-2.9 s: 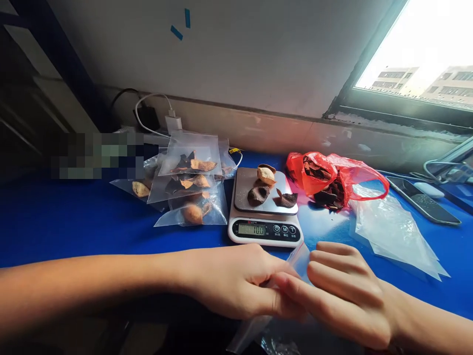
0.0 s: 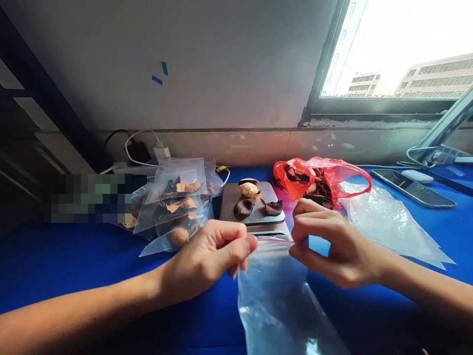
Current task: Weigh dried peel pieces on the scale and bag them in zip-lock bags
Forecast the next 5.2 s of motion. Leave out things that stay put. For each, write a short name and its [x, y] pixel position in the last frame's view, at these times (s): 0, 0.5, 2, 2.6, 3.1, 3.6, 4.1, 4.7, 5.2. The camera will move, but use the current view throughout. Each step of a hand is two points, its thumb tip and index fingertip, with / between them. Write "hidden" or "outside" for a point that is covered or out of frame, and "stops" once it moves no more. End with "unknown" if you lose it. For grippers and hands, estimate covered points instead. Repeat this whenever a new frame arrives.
clear zip-lock bag: [281, 301] [198, 284] [217, 264] [215, 269] [218, 275] [211, 281] [199, 267] [202, 260] [203, 263]
dark pointed peel piece: [272, 207] [272, 207] [270, 209] [272, 202] [268, 246] [247, 249] hidden hidden hidden
left hand: [264, 242]/[238, 269] [226, 220]/[230, 214] [243, 274]/[264, 233] [249, 276]/[256, 219] [254, 283]/[262, 228] [249, 271]/[256, 217] [232, 249]/[250, 211] [234, 247]/[249, 209] [241, 252]/[251, 213]
right hand: [293, 247]/[308, 257] [250, 279]/[248, 289] [278, 202]/[276, 200] [288, 208]/[287, 213] [294, 247]/[286, 267] [279, 231]/[271, 217] [261, 230]/[247, 214] [276, 216]/[261, 216] [279, 219]/[266, 220]

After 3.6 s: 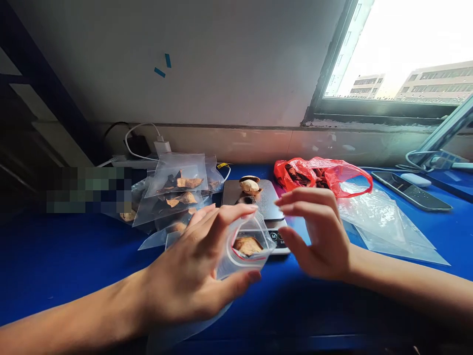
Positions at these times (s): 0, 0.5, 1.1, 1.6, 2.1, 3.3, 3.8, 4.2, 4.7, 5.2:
clear zip-lock bag: [211, 276] [200, 261] [202, 255] [202, 258] [211, 277] [209, 274] [209, 268] [220, 269] [273, 291] [271, 284]
dark pointed peel piece: [248, 246] hidden hidden hidden hidden hidden hidden hidden [283, 281] [285, 276]
round brown peel piece: [246, 200] hidden hidden hidden [249, 260] [243, 245] [248, 254] [253, 263] [261, 277] [264, 305]
pale cupped peel with dark rim: [251, 185] [251, 185] [251, 185] [251, 185] [251, 185] [263, 205] [246, 232] [251, 243] [267, 244] [273, 249]
left hand: [249, 267]/[258, 214] [232, 245]/[252, 207] [234, 243]/[250, 207] [240, 249]/[252, 210] [253, 274]/[264, 233] [240, 262]/[258, 224] [246, 254]/[253, 216] [254, 271]/[255, 212] [262, 233]/[255, 217] [261, 223]/[245, 233]
right hand: [280, 229]/[273, 214] [261, 228]/[247, 211] [276, 215]/[261, 215] [279, 218]/[266, 218] [269, 259]/[263, 263] [264, 214]/[264, 203] [263, 251]/[250, 236] [262, 267]/[256, 275] [309, 228]/[325, 248] [297, 207]/[301, 209]

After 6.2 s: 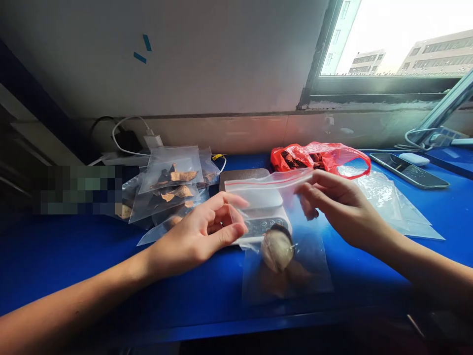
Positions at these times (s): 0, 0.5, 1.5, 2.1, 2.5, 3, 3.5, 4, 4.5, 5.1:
clear zip-lock bag: [281, 237] [286, 216] [264, 276] [267, 278] [282, 305] [276, 307] [262, 279] [175, 183] [149, 155] [157, 163]
dark pointed peel piece: [297, 274] [302, 255] [289, 319] [297, 329] [295, 329] [293, 330] [291, 330] hidden hidden hidden
round brown peel piece: [272, 280] [276, 257] [257, 321] [262, 333] [257, 331] [253, 330] [248, 328] hidden hidden hidden
pale cupped peel with dark rim: [277, 248] [282, 230] [267, 277] [271, 298] [269, 295] [268, 293] [267, 290] [186, 198] [154, 161] hidden
left hand: [251, 230]/[250, 213] [251, 237]/[247, 237] [238, 211]/[228, 226] [224, 221]/[209, 248] [260, 258]/[246, 281] [251, 267]/[240, 297] [215, 207]/[213, 230] unknown
right hand: [298, 185]/[305, 205] [310, 169]/[318, 187] [289, 202]/[300, 220] [285, 216]/[275, 204] [274, 260]/[279, 276] [277, 271]/[289, 287] [297, 217]/[306, 229] [306, 193]/[308, 204] [297, 198]/[299, 208] [304, 186]/[303, 194]

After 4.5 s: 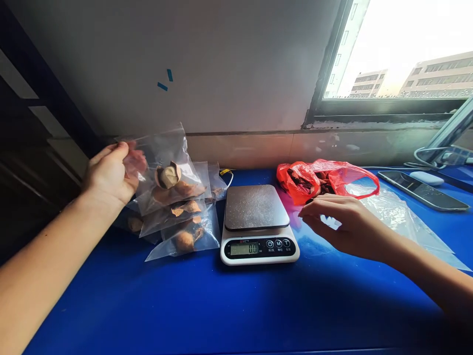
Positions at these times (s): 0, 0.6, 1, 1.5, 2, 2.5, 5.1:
clear zip-lock bag: [164, 170] [169, 179] [183, 176] stops
dark lobed peel piece: hidden hidden hidden hidden hidden [338, 172] [267, 205]
left hand: [130, 145]/[130, 145] [204, 201]/[206, 184] [206, 203]/[212, 192] stops
right hand: [305, 218]/[308, 228] [312, 205]/[311, 213] [330, 181]/[324, 182] [311, 202]/[318, 207] [313, 201]/[312, 205] [337, 174]/[343, 169] unknown

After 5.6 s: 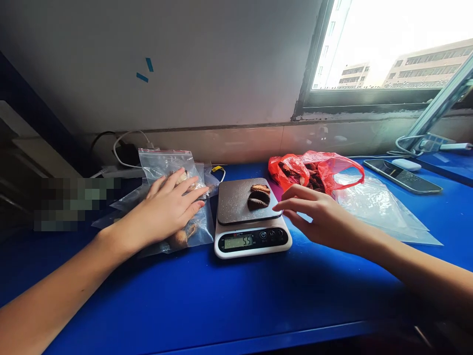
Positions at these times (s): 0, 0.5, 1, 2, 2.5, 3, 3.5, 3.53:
pale curved peel piece: hidden hidden hidden hidden [289, 217] [262, 256] [256, 247] [257, 248]
left hand: [198, 201]/[207, 190] [197, 201]/[205, 189] [198, 201]/[206, 190] [197, 201]/[205, 190] [211, 209]/[220, 194] [249, 257]/[269, 250] [242, 252]/[266, 240] [243, 254]/[267, 243]
right hand: [288, 210]/[272, 215] [294, 204]/[276, 203] [340, 175]/[337, 171] [314, 177]/[310, 177] [297, 228]/[295, 230] [275, 266]/[277, 271] [273, 275]/[247, 258] [275, 274]/[248, 259]

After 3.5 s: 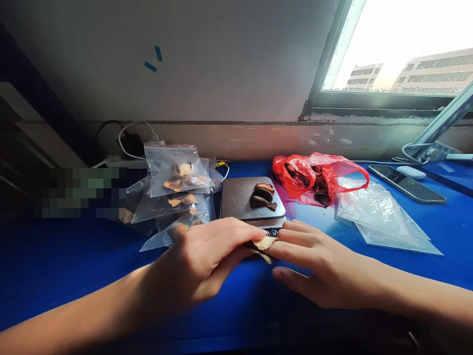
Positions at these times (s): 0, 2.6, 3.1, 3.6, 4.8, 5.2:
pale curved peel piece: [262, 247] [239, 199] stops
small brown peel piece: hidden hidden hidden [330, 174] [256, 239] [219, 182]
left hand: [249, 252]/[274, 243] [217, 201]/[217, 193] [214, 216]/[222, 203] [214, 213]/[227, 196] [243, 240]/[252, 239] [216, 184]/[222, 181]
right hand: [277, 273]/[252, 257] [323, 195]/[318, 197] [323, 199]/[320, 193] [321, 178]/[319, 183] [291, 261]/[255, 252] [295, 251]/[266, 249]

